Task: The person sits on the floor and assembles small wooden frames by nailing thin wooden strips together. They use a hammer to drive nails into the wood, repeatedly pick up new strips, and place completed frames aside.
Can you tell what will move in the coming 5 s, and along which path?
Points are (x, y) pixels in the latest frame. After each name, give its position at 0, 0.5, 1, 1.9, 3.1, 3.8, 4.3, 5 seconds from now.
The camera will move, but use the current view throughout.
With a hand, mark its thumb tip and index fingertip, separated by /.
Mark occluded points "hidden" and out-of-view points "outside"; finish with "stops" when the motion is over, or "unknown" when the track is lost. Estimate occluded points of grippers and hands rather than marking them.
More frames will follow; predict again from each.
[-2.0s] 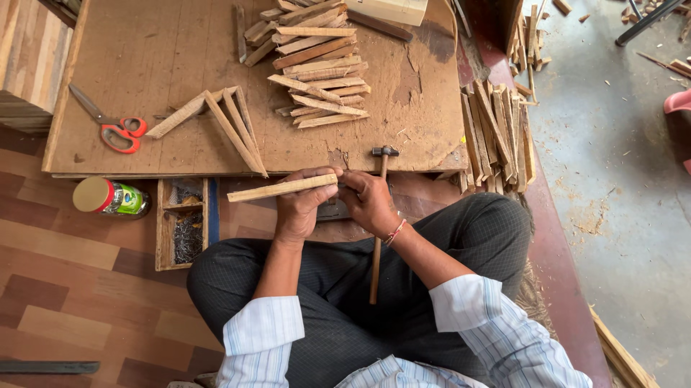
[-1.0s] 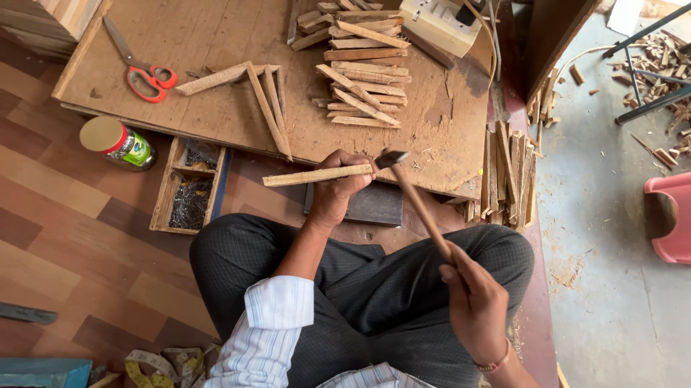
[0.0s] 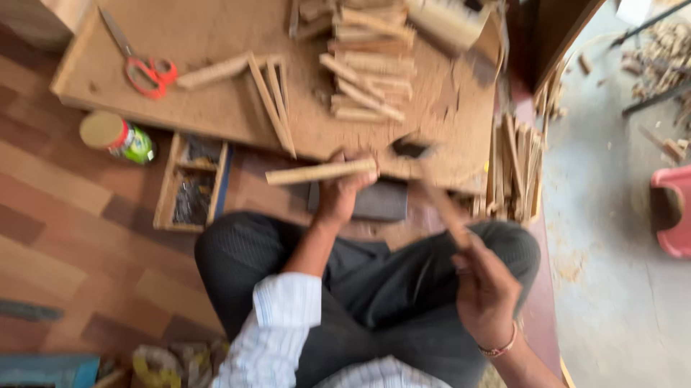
small hammer with wooden handle: (443, 207) (434, 202) (406, 206) (417, 221) stops
L-shaped wooden frame half: (329, 170) (317, 161) (263, 93) (260, 81) (266, 79) stops
left hand: (371, 173)/(369, 166) (358, 159)/(354, 148) (270, 80)/(269, 75) (253, 68)/(245, 56) (353, 163)/(358, 162) (367, 161)/(370, 160) (368, 167)/(365, 157) (372, 169)/(370, 162)
right hand: (458, 262)/(457, 238) (436, 240)/(426, 232) (394, 226)/(394, 213) (517, 201)/(523, 195) (479, 191)/(489, 182) (494, 180)/(496, 177) (493, 196)/(495, 187) (496, 189)/(502, 189)

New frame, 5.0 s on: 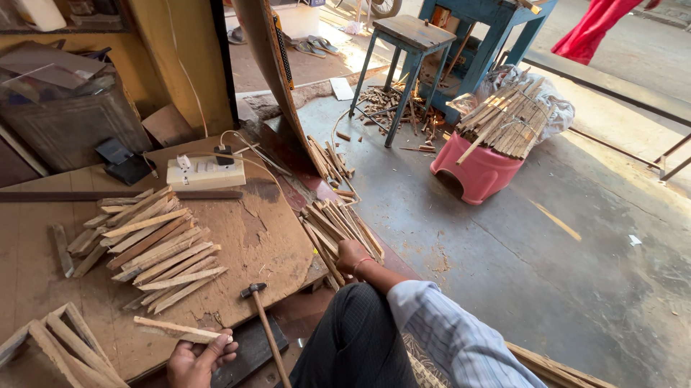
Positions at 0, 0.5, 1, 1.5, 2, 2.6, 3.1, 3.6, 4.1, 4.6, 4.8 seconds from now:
small hammer with wooden handle: (268, 334) (268, 334) (268, 334) (268, 334) (268, 334) (268, 334) (268, 334) (268, 334) (268, 334) (268, 334) (266, 352)
short pale wooden strip: (184, 330) (145, 356) (125, 384) (131, 381) (146, 369) (144, 379) (134, 384) (134, 385) (133, 384) (141, 380) (144, 377)
long thin wooden strip: (328, 226) (291, 260) (220, 350) (212, 354) (220, 339) (213, 342) hidden hidden hidden hidden hidden
left hand: (224, 328)/(220, 324) (205, 333)/(196, 323) (190, 344)/(177, 335) (194, 342)/(182, 334) (202, 341)/(191, 330) (200, 346)/(195, 331) (196, 351)/(190, 335) (193, 353)/(187, 337) (193, 351)/(188, 336) (197, 348)/(192, 337) (202, 341)/(195, 335)
right hand: (338, 260)/(342, 257) (321, 259)/(319, 249) (231, 339)/(227, 332) (219, 341)/(216, 326) (214, 356)/(215, 347) (205, 357)/(206, 347) (199, 359)/(196, 348) (197, 360)/(194, 348) (200, 358)/(196, 347) (211, 359)/(213, 328) (257, 342)/(272, 326)

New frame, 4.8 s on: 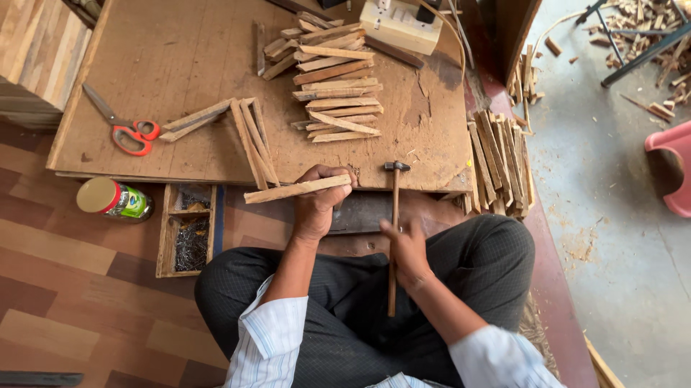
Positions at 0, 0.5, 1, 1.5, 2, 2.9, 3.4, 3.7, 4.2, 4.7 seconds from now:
small hammer with wooden handle: (394, 228) (410, 207) (401, 211) (437, 215) (409, 206) (405, 190) stops
L-shaped wooden frame half: (239, 119) (239, 119) (239, 119) (239, 119) (239, 119) (239, 119) (242, 124) (242, 126) (303, 197) (317, 243)
short pale wooden strip: (297, 189) (302, 185) (300, 187) (302, 187) (299, 188) (309, 174) (369, 151) (364, 161) (382, 146) (362, 187)
long thin wooden strip: hidden hidden hidden hidden hidden (359, 213) (400, 218) (398, 226) (410, 224) (412, 233)
left hand: (346, 188)/(342, 179) (348, 183)/(345, 176) (347, 183)/(345, 176) (348, 183)/(347, 174) (345, 185)/(342, 174) (345, 185)/(345, 158) (264, 171)/(265, 170) (277, 170)/(272, 175) (282, 166)/(275, 155) (302, 188)/(299, 160)
right hand: (381, 215)/(394, 208) (442, 255)/(443, 231) (433, 259)/(434, 235) (456, 247)/(459, 227) (439, 252)/(442, 238) (358, 233)/(357, 225) (398, 227)/(384, 232) (398, 234)/(383, 240) (406, 242)/(391, 242) (398, 258)/(396, 239)

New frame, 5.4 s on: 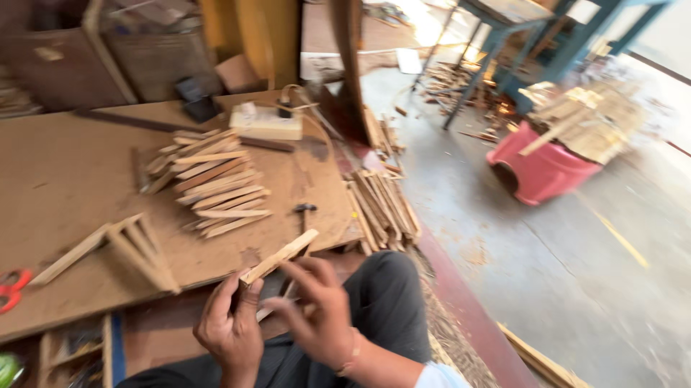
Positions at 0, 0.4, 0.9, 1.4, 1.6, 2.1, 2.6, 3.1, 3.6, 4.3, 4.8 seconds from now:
small hammer with wooden handle: (303, 239) (303, 239) (303, 239) (303, 239) (303, 239) (303, 239) (303, 239) (303, 239) (305, 242) (294, 278) (311, 261)
L-shaped wooden frame half: (265, 310) (260, 317) (229, 301) (247, 323) (208, 310) (183, 324) (183, 325) (184, 332) (191, 341) stops
short pale wooden strip: (279, 257) (262, 254) (227, 275) (210, 293) (216, 287) (209, 291) (207, 291) (204, 288) (210, 286) (209, 291) (210, 292)
long thin wooden strip: (295, 321) (281, 341) (290, 343) hidden hidden hidden hidden hidden hidden hidden hidden
left hand: (255, 280)/(240, 271) (245, 296)/(251, 279) (258, 302)/(278, 282) (270, 281)/(268, 267) (264, 277)/(262, 264) (253, 274)/(250, 263) (251, 274)/(246, 265) (251, 266)/(244, 263) (253, 259)/(248, 259) (254, 260)/(247, 264) (253, 262)/(246, 266)
right hand: (276, 302)/(286, 266) (257, 296)/(252, 283) (266, 302)/(254, 292) (275, 294)/(269, 283) (268, 284)/(265, 276) (258, 284)/(257, 276) (256, 284)/(255, 277) (269, 273)/(279, 243) (329, 284)/(325, 270) (344, 313)/(337, 292) (354, 298)/(351, 277)

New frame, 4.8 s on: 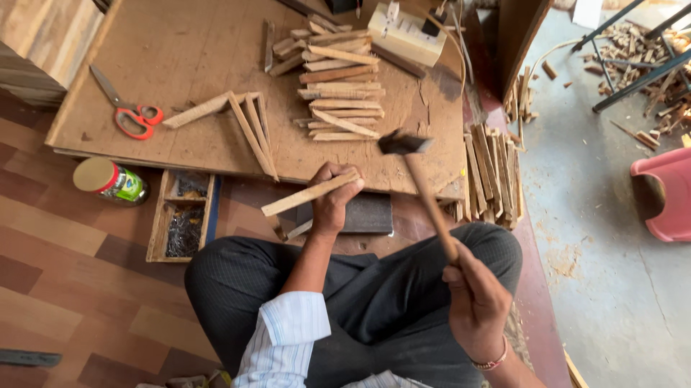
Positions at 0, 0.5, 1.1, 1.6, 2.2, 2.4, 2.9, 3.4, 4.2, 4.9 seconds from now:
small hammer with wooden handle: (431, 207) (405, 208) (420, 202) (403, 197) (403, 197) (403, 197) (403, 197) (403, 197) (423, 179) (410, 206)
L-shaped wooden frame half: (286, 235) (286, 236) (286, 233) (328, 161) (309, 186) (302, 182) (308, 187) stops
short pale wooden strip: (310, 193) (308, 194) (305, 191) (388, 200) (358, 218) (353, 210) hidden hidden hidden hidden
left hand: (357, 182)/(350, 183) (356, 182)/(349, 181) (353, 181)/(348, 174) (317, 155)/(326, 145) (356, 197)/(355, 184) (345, 192)/(344, 181) (352, 199)/(356, 181) (355, 196)/(355, 182) (361, 182)/(348, 183) (361, 179)/(355, 179)
right hand: (449, 259)/(456, 238) (432, 264)/(434, 241) (427, 246)/(421, 237) (380, 218)/(387, 200) (357, 209)/(361, 194) (349, 210)/(352, 198) (353, 201)/(355, 189) (355, 200)/(359, 194) (431, 233)/(432, 216) (441, 257)/(442, 237)

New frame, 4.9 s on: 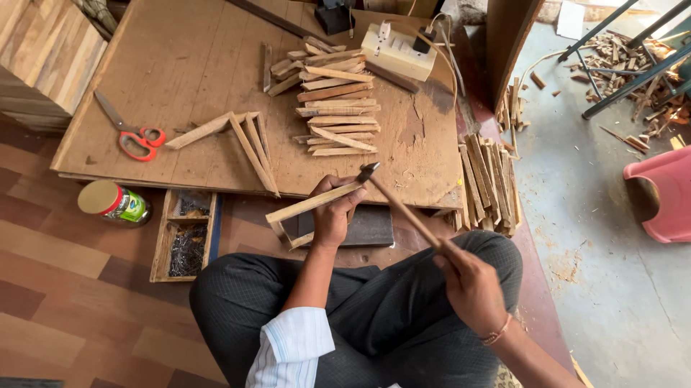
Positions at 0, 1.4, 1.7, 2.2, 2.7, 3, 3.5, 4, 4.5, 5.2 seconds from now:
small hammer with wooden handle: (408, 216) (411, 219) (400, 215) (396, 217) (391, 223) (388, 222) stops
L-shaped wooden frame half: (311, 203) (302, 178) (234, 142) (72, 287) (78, 304) stops
L-shaped wooden frame half: (233, 121) (233, 121) (233, 121) (233, 121) (233, 121) (237, 123) (410, 184) (326, 205) (337, 241) (337, 248)
L-shaped wooden frame half: (250, 126) (250, 126) (250, 126) (250, 126) (250, 126) (251, 126) (430, 147) (478, 191) (432, 210) (408, 219)
left hand: (360, 191)/(354, 192) (362, 182)/(351, 173) (331, 187)/(314, 183) (125, 309)/(104, 296) (275, 176)/(249, 175) (274, 165)/(266, 167) (383, 232)/(379, 226) (320, 212)/(313, 198) (344, 231)/(326, 215) (346, 306)/(358, 309)
right hand: (441, 265)/(442, 246) (416, 227)/(409, 227) (406, 220)/(402, 221) (406, 222)/(402, 222) (400, 225)/(400, 216) (398, 228)/(401, 217) (404, 204)/(392, 201) (452, 235)/(456, 214) (436, 243)/(413, 248) (420, 244)/(399, 254)

